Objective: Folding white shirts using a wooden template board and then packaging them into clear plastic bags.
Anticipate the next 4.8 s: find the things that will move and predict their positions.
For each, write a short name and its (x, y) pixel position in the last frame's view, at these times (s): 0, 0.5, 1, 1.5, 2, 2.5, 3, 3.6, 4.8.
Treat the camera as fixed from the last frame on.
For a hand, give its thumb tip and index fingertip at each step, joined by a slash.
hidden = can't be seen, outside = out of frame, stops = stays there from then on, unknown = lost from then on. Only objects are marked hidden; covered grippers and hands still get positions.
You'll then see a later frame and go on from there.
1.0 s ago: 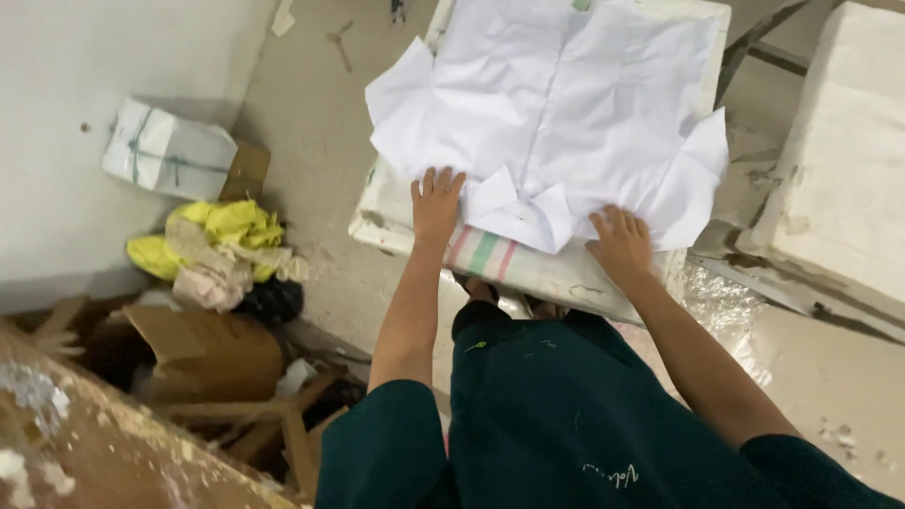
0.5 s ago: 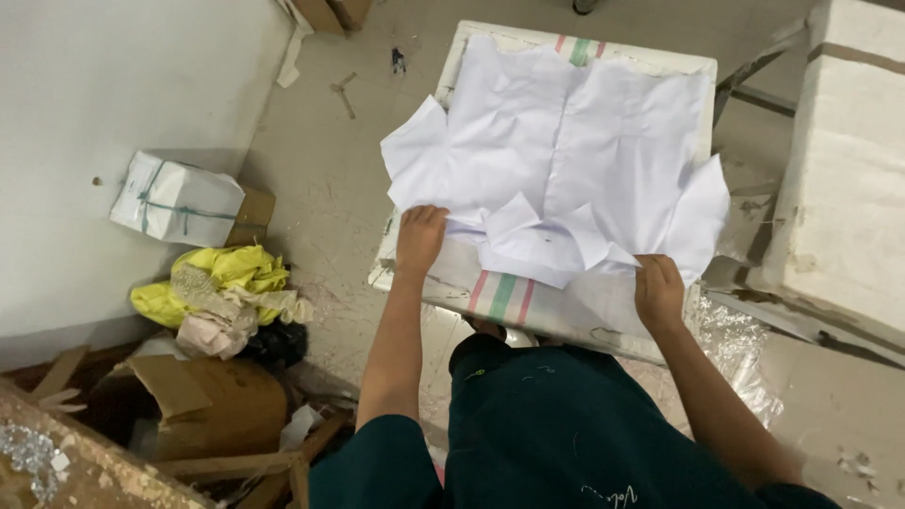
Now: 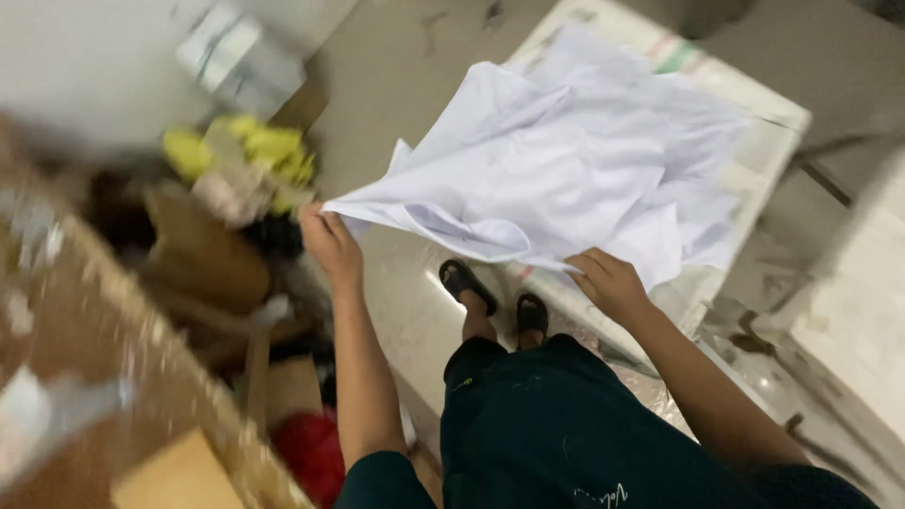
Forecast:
white short-sleeved shirt: (520, 177) (342, 349) outside outside outside outside stops
left hand: (325, 212)/(331, 214) outside outside outside outside outside outside outside outside
right hand: (567, 271)/(566, 264) (394, 360)/(398, 345) (244, 426)/(241, 425) outside outside outside outside outside outside

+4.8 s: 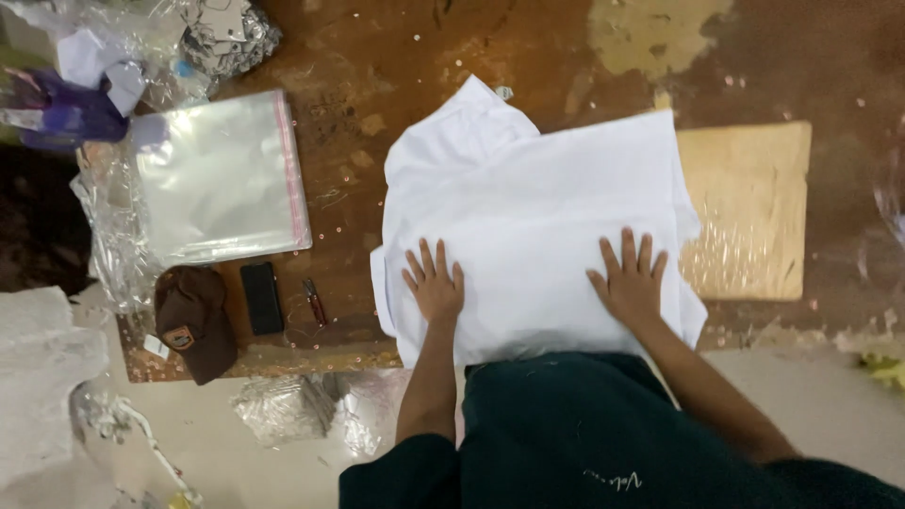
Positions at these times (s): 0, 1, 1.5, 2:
left hand: (456, 266)/(440, 242) (447, 317)/(432, 291) (436, 345)/(423, 320) (426, 347)/(414, 325)
right hand: (590, 274)/(602, 242) (670, 288)/(697, 262) (744, 284)/(806, 300) unknown

